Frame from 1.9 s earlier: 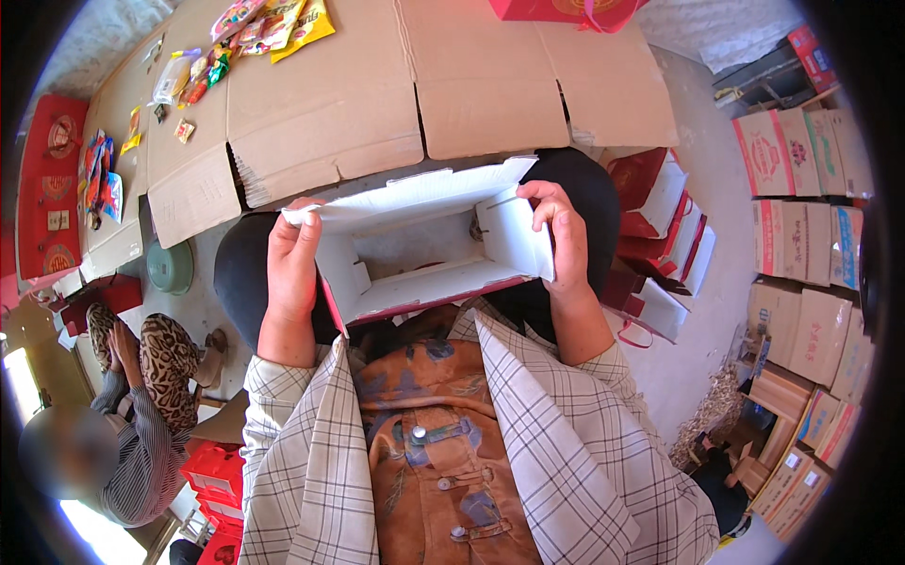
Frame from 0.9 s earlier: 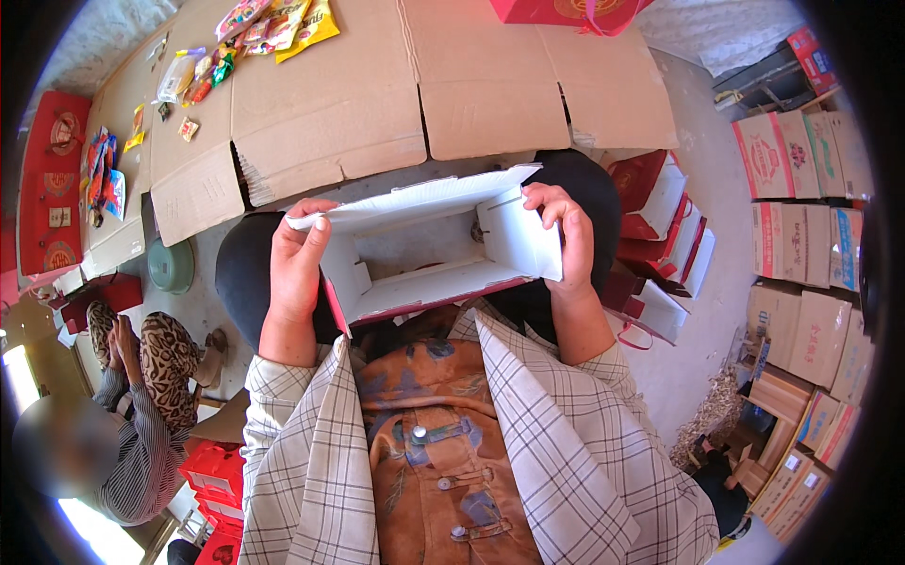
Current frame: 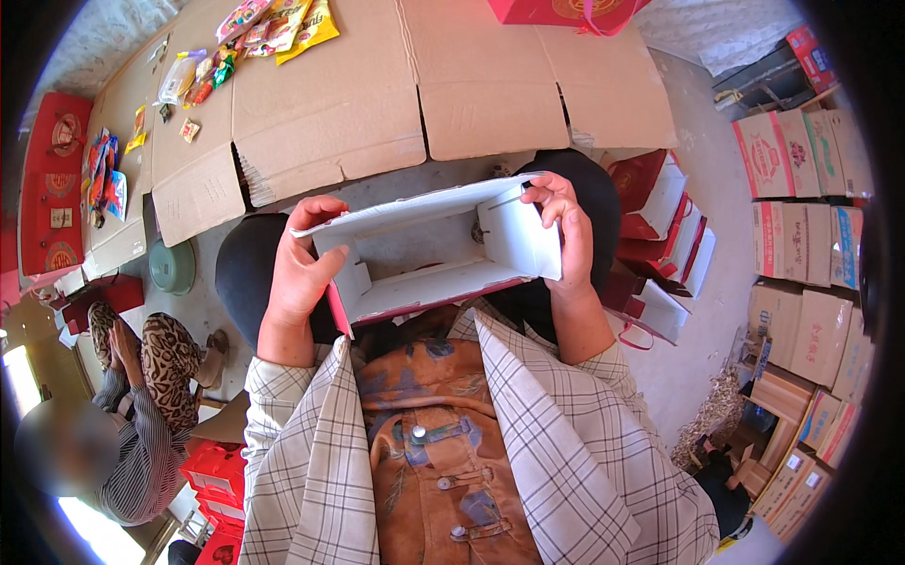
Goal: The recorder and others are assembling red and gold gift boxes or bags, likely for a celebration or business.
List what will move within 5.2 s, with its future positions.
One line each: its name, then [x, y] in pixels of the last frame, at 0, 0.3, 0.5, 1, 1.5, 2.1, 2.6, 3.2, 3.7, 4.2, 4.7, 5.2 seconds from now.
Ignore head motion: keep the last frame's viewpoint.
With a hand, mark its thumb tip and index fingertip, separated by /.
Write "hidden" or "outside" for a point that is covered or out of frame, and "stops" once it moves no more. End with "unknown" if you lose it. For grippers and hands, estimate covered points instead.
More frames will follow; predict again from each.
left hand: [342, 249]/[339, 207] [343, 255]/[341, 206] [341, 257]/[339, 206] [332, 264]/[323, 221] [316, 281]/[305, 235] [306, 286]/[299, 252] [324, 283]/[306, 259] [324, 282]/[308, 261] [324, 279]/[310, 259] [323, 274]/[320, 249] [327, 271]/[337, 240] [325, 267]/[340, 239]

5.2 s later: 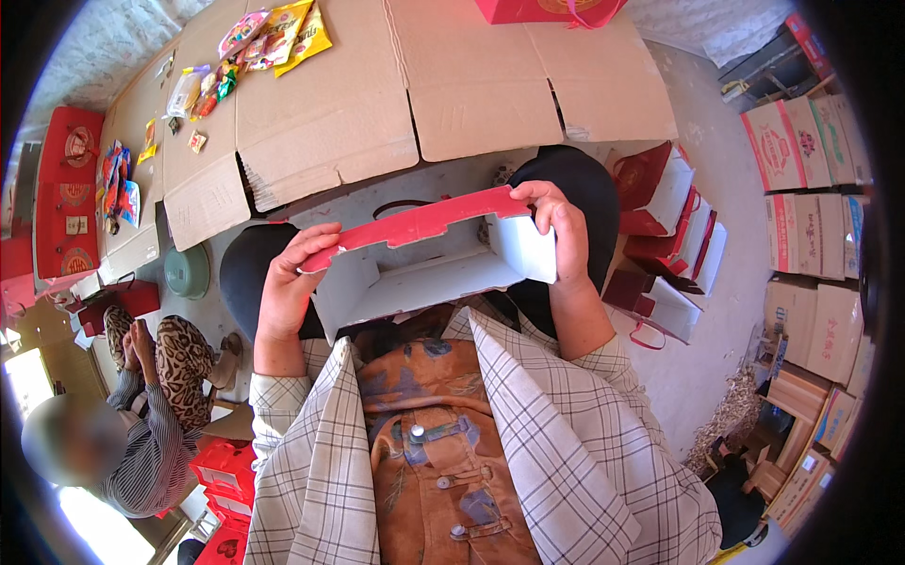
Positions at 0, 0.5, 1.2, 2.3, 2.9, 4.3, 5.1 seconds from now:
left hand: [325, 268]/[338, 241] [327, 257]/[339, 235] [327, 254]/[338, 236] [321, 251]/[335, 237] [325, 253]/[337, 237] [322, 277]/[321, 248] [331, 271]/[316, 256]

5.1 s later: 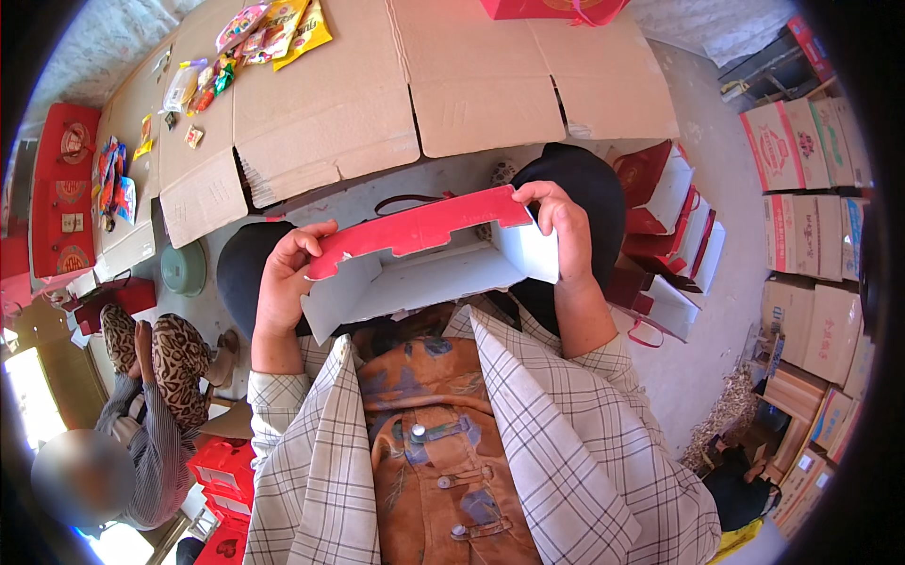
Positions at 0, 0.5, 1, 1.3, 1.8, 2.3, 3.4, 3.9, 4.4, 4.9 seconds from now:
red cardboard gift box with white interior: [430, 256] [430, 254] [436, 243] [439, 227] [448, 232] [453, 248] [443, 243] stops
left hand: [330, 268]/[314, 253] [331, 268]/[313, 253] [302, 261]/[302, 237] [344, 272]/[332, 232] [309, 273]/[326, 251] [285, 305]/[304, 277] [301, 319]/[289, 290] [327, 323]/[286, 239] [335, 310]/[294, 249] [323, 316]/[290, 259]
right hand: [558, 208]/[546, 236] [559, 209]/[546, 237] [555, 208]/[551, 237] [545, 213]/[539, 230] [553, 218]/[556, 236] [615, 211]/[581, 238] [607, 259]/[586, 212] [587, 252]/[599, 190] [573, 266]/[595, 179] [572, 258]/[591, 179]

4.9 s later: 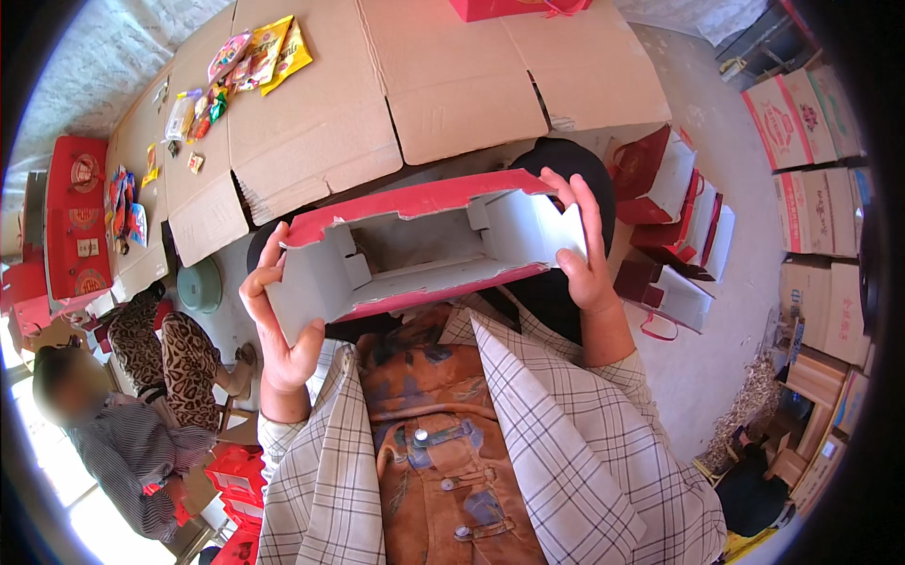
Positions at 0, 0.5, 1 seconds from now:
left hand: [315, 322]/[279, 270] [317, 320]/[277, 266] [319, 316]/[260, 254]
right hand: [556, 252]/[571, 170] [558, 248]/[563, 175] [562, 270]/[560, 177]

